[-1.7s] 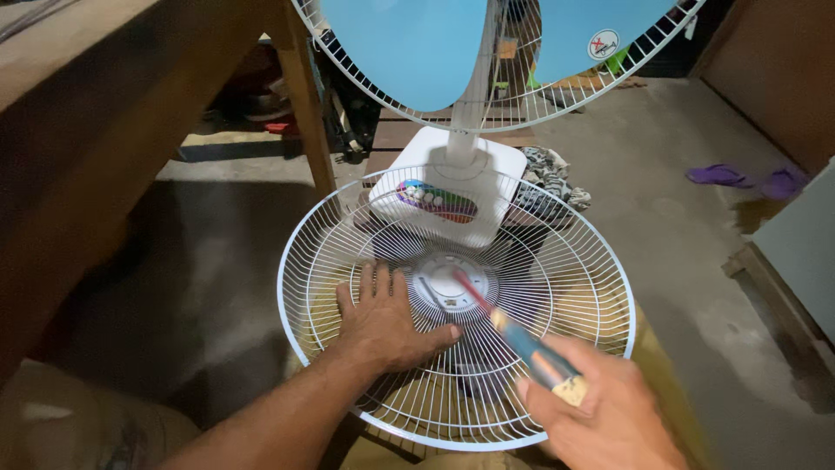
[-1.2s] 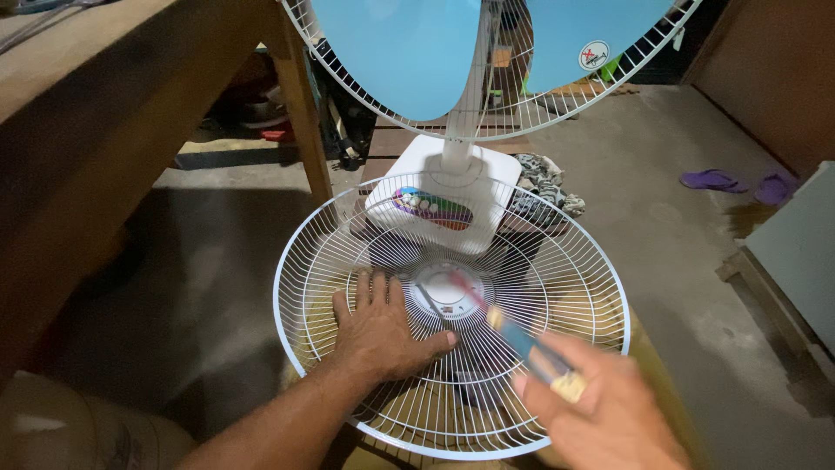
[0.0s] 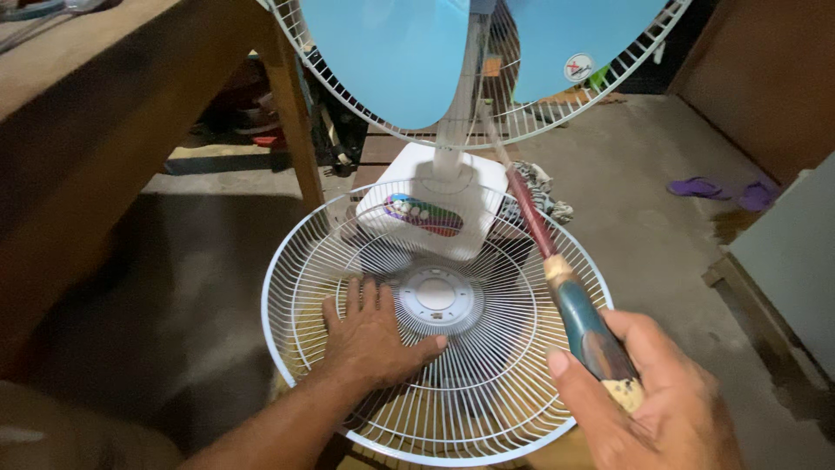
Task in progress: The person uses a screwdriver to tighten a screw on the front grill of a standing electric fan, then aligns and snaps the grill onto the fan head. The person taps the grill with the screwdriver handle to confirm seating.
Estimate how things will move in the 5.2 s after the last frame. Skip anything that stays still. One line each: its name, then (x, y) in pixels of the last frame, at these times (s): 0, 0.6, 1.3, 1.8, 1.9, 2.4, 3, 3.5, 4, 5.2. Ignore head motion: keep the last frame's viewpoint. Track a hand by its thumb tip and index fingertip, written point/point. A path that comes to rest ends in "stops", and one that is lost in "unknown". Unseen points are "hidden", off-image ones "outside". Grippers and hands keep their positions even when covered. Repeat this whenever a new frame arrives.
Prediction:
screwdriver with red shaft and teal-yellow handle: (556, 268) (535, 280) (523, 301) (523, 287) (524, 285) (509, 316) (516, 302) (506, 342) (498, 374) (496, 370)
right hand: (565, 383)/(587, 362) (554, 377)/(570, 354) (536, 386)/(551, 354) (544, 376)/(555, 342) (542, 374)/(555, 342) (534, 398)/(538, 370) (538, 388)/(547, 361) (523, 403)/(529, 379) (512, 421)/(527, 399) (510, 422)/(522, 393)

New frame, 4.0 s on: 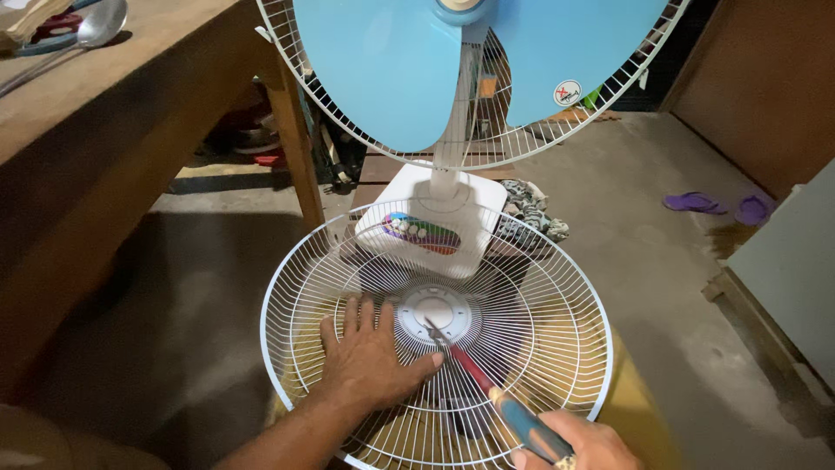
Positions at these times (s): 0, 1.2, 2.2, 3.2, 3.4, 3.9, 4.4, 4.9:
screwdriver with red shaft and teal-yellow handle: (497, 394) (495, 390) (520, 309) (502, 378) (517, 306) (523, 315) (506, 364) (501, 388)
left hand: (441, 360)/(388, 306) (438, 364)/(384, 309) (439, 361)/(384, 307) (438, 361)/(383, 308) (430, 368)/(381, 307) stops
right hand: (511, 442)/(526, 420) (509, 443)/(522, 413) (540, 395)/(549, 362) (515, 424)/(527, 399) (537, 396)/(552, 367) (542, 393)/(560, 360) (527, 428)/(541, 408) (514, 444)/(522, 415)

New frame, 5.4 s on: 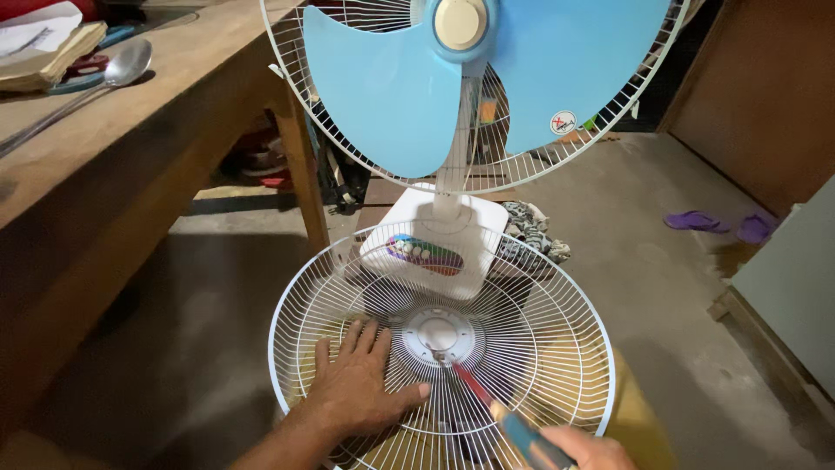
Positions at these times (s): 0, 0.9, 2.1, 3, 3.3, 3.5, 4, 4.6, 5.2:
screwdriver with red shaft and teal-yellow handle: (498, 410) (507, 370) (511, 344) (486, 428) (494, 377) (521, 318) (546, 334) (542, 326) (539, 332)
right hand: (525, 446)/(523, 420) (536, 444)/(545, 419) (532, 423)/(545, 392) (515, 457)/(520, 431) (539, 418)/(548, 410) (587, 305)/(586, 316) (619, 301)/(616, 324) (612, 294)/(612, 312) (600, 291)/(600, 311)

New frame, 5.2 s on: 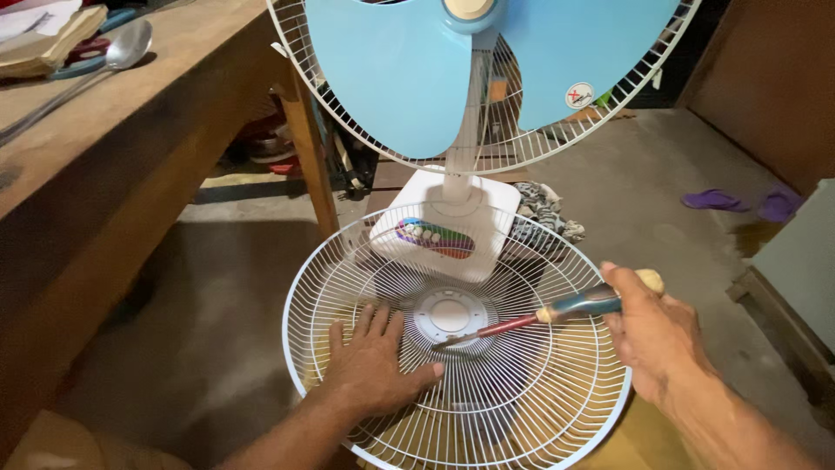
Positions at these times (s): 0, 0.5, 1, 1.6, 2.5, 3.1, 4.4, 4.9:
screwdriver with red shaft and teal-yellow handle: (547, 315) (584, 305) (556, 305) (624, 296) (614, 292) (629, 290) (597, 307) (556, 313)
right hand: (611, 272)/(610, 293) (650, 264)/(654, 287) (587, 275)/(588, 291) (641, 272)/(633, 290) (628, 270)/(620, 292) (648, 274)/(639, 293) (617, 286)/(608, 301) (570, 296)/(561, 316)

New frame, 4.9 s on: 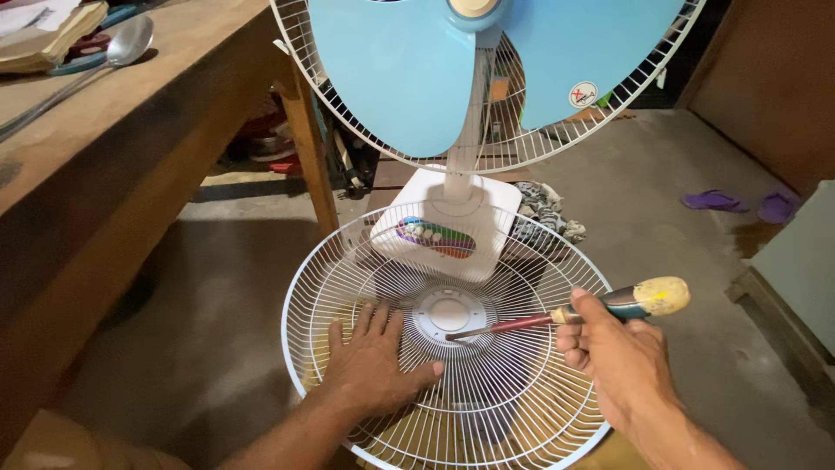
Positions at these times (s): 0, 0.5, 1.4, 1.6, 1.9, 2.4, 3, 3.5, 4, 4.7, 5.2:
screwdriver with red shaft and teal-yellow handle: (561, 316) (601, 307) (561, 317) (566, 319) (652, 282) (565, 310) (560, 316) (564, 316) (611, 307) (570, 306) (575, 308)
right hand: (575, 298)/(566, 319) (617, 288)/(607, 307) (579, 299)/(568, 320) (584, 300)/(577, 314) (674, 269)/(660, 286) (585, 291)/(577, 307) (582, 299)/(573, 315) (589, 297)/(580, 313) (628, 287)/(618, 304) (591, 291)/(578, 307) (588, 288)/(579, 310)

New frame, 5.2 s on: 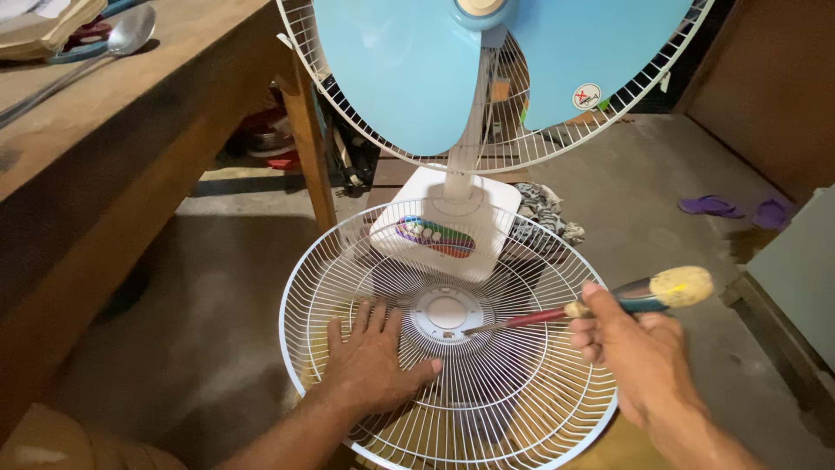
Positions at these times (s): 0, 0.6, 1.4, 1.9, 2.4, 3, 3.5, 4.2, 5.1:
screwdriver with red shaft and teal-yellow handle: (575, 309) (558, 315) (572, 317) (557, 296) (553, 297) (569, 289) (568, 290) (624, 276) (569, 316)
right hand: (589, 290)/(579, 312) (576, 298)/(568, 319) (592, 302)/(582, 318) (571, 278)/(565, 298) (565, 278)/(560, 300) (581, 271)/(575, 296) (582, 271)/(574, 289) (642, 259)/(629, 278) (586, 297)/(578, 318)

